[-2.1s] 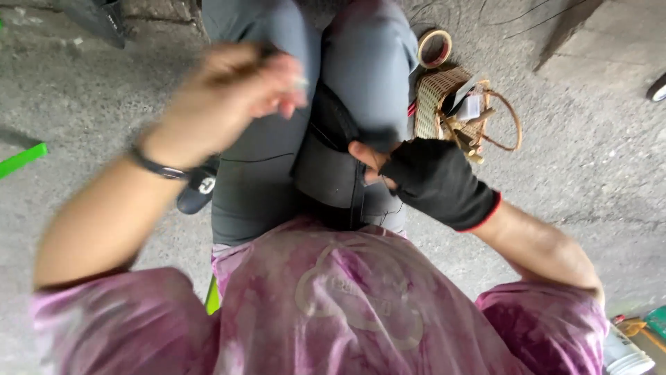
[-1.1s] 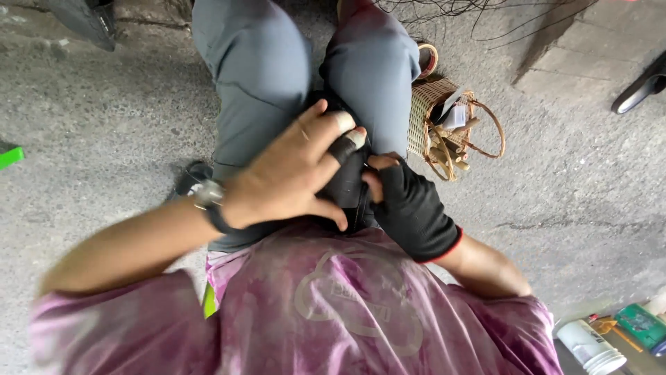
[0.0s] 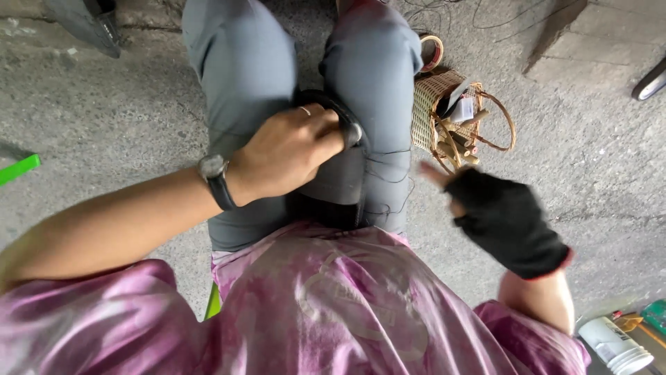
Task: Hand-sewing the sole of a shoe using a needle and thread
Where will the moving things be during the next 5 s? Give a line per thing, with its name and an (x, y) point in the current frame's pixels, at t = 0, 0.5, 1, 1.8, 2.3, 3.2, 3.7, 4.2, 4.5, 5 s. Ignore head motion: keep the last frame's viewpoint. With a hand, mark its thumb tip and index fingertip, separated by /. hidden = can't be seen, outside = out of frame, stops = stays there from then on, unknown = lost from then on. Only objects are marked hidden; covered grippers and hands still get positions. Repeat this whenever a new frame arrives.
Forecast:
wooden-handled sewing awl: (454, 187) (438, 198) (389, 170) (397, 168) (398, 168) (383, 167) (383, 166) (390, 205) (385, 179) (552, 149)
black sewing thread: (388, 167) (391, 186) (382, 218) (257, 114) (257, 114) (356, 160) (360, 157) (381, 167) (356, 169) (384, 162)
left hand: (327, 136)/(338, 134) (253, 126)/(271, 114) (311, 167)/(282, 168) (342, 230)/(345, 154) (370, 213)/(349, 137) (341, 163)/(347, 163) (324, 137)/(347, 124) (325, 124)/(319, 124) (293, 151)/(284, 166) (189, 92)/(179, 59)
right hand: (447, 203)/(425, 172) (467, 215)/(454, 195) (382, 173)/(371, 146) (417, 178)/(370, 157) (404, 185)/(368, 152) (375, 177)/(378, 154) (370, 179)/(373, 156) (399, 219)/(371, 198) (380, 185)/(376, 171) (536, 150)/(546, 135)

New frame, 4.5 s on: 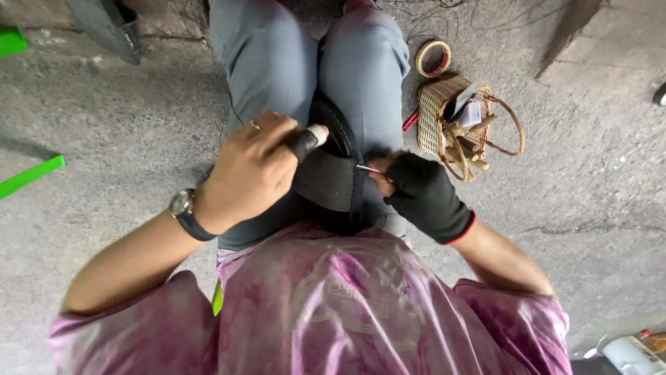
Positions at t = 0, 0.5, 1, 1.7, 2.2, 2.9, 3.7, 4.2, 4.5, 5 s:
black slide sandal: (330, 170) (330, 168) (330, 168) (339, 173) (339, 172) (333, 190) (335, 175) (329, 171) (326, 160) (326, 160)
wooden-handled sewing awl: (383, 174) (558, 149) (396, 185) (393, 168) (371, 162) (376, 168) (451, 185) (384, 170) (384, 166) (384, 158)
black sewing thread: (356, 165) (384, 159) (206, 128) (251, 127) (251, 127) (313, 141) (390, 158) (360, 162) (382, 159) (382, 209)
left hand: (291, 143)/(282, 158) (192, 85)/(183, 52) (333, 118)/(334, 138) (345, 223)/(329, 156) (342, 225)/(324, 145) (338, 170)/(360, 162) (330, 150)/(326, 161) (294, 150)/(290, 165) (190, 133)/(196, 87) (321, 178)/(274, 184)
right hand: (378, 180)/(375, 167) (543, 149)/(552, 133) (386, 164)/(361, 150) (412, 172)/(367, 154) (363, 168)/(363, 148) (362, 173)/(368, 152) (457, 194)/(435, 161) (374, 171)/(374, 159) (596, 173)/(588, 165) (386, 145)/(357, 127)

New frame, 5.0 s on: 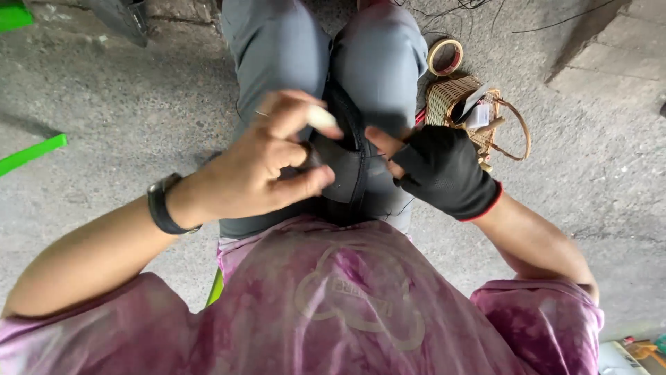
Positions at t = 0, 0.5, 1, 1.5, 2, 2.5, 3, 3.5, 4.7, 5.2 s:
black slide sandal: (340, 159) (340, 159) (346, 167) (345, 156) (346, 129) (344, 157) (342, 164) (345, 158) (335, 152) (348, 166)
wooden-handled sewing awl: (395, 162) (404, 148) (402, 158) (376, 152) (385, 161) (379, 151) (422, 174) (428, 198) (404, 138) (385, 147)
black sewing thread: (390, 214) (324, 161) (264, 114) (264, 114) (305, 132) (343, 149) (387, 158) (389, 178) (277, 99) (266, 101)
left hand: (334, 182)/(286, 184) (233, 50)/(208, 58) (360, 214)/(354, 129) (373, 197)/(354, 120) (343, 155)/(344, 155) (340, 152)/(327, 127) (299, 152)/(314, 156) (338, 147)/(294, 149) (216, 56)/(179, 46) (362, 211)/(360, 121)
right hand: (398, 149)/(371, 130) (414, 162)/(383, 150) (426, 169)/(374, 144) (380, 178)/(357, 143) (380, 177)/(376, 145) (381, 165)/(371, 152) (426, 205)/(389, 177) (422, 209)/(421, 209) (424, 152)/(380, 135) (405, 174)/(369, 134)

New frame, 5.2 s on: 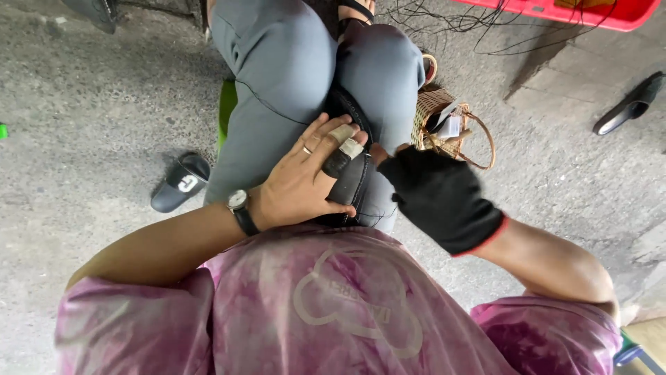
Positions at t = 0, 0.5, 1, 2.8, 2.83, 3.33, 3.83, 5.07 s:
wooden-handled sewing awl: (385, 158) (388, 167) (385, 168) (398, 177) (401, 184) (241, 256) (382, 170) (371, 213)
black sewing thread: (268, 107) (341, 149) (352, 154) (352, 152) (350, 151) (194, 222) (335, 140) (391, 167)
left hand: (358, 219)/(364, 133) (339, 167)/(308, 156) (354, 174)/(349, 138) (302, 200)/(295, 126) (282, 195)/(274, 121) (157, 261)/(49, 293) (271, 139)/(283, 118) (363, 182)/(337, 146)
right hand: (401, 184)/(372, 146) (380, 172)/(383, 158) (378, 176)/(371, 160) (394, 176)/(412, 145) (405, 175)/(423, 144) (253, 248)/(241, 245) (378, 178)/(379, 166) (382, 225)/(371, 205)

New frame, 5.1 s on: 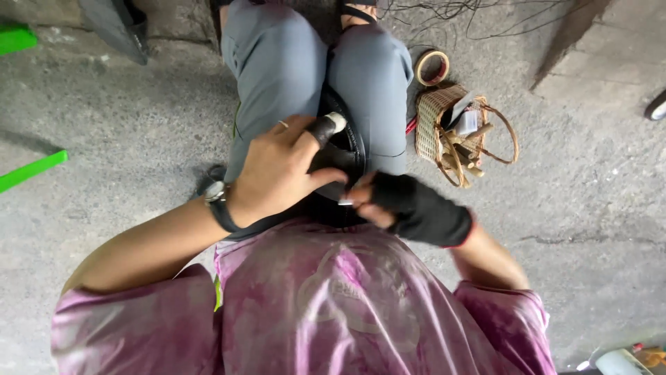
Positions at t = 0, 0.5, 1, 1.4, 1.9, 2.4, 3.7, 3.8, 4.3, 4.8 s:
wooden-handled sewing awl: (360, 201) (373, 184) (387, 167) (396, 143) (391, 147) (385, 147) (380, 151) (426, 172) (443, 136) (375, 134)
black sewing thread: (385, 156) (384, 153) (385, 203) (275, 106) (263, 103) (341, 141) (350, 148) (376, 158) (381, 128) (332, 136)
left hand: (350, 170)/(320, 136) (206, 102)/(199, 81) (323, 174)/(331, 190) (260, 87)/(245, 80) (351, 187)/(333, 131) (335, 167)/(318, 149) (320, 156)/(314, 142) (314, 139)/(307, 134) (270, 129)/(273, 100) (307, 80)/(312, 108)
right hand: (372, 212)/(360, 193) (576, 185)/(590, 161) (390, 144)/(356, 126) (406, 153)/(372, 140) (419, 153)/(361, 136) (369, 159)/(368, 135) (377, 156)/(373, 144) (427, 191)/(419, 191) (444, 129)/(440, 111) (375, 133)/(353, 119)

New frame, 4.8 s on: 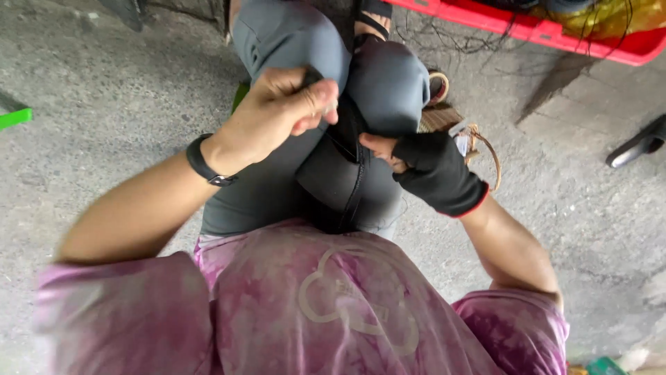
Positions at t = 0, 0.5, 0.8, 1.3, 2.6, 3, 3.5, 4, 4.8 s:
black slide sandal: (333, 170) (333, 170) (333, 170) (333, 170) (333, 170) (333, 170) (333, 170) (333, 170) (335, 210)
wooden-handled sewing awl: (389, 156) (422, 193) (378, 189) (351, 183) (300, 171) (305, 166) (347, 224) (376, 183) (381, 230)
black sewing thread: (346, 151) (256, 126) hidden hidden hidden hidden hidden hidden hidden
left hand: (336, 94)/(335, 122) (351, 162)/(341, 149) (128, 145)/(124, 139) (345, 273)/(333, 201) (318, 202)/(285, 146) (322, 196)/(291, 143) (360, 237)/(360, 175) (362, 204)/(340, 169) (381, 219)/(389, 195)
right hand: (391, 156)/(368, 137) (381, 190)/(393, 161) (379, 194)/(387, 135) (364, 179)/(338, 113) (502, 59)/(497, 41) (441, 151)/(454, 107) (358, 235)/(352, 211) (361, 181)/(381, 163) (358, 230)/(364, 215)

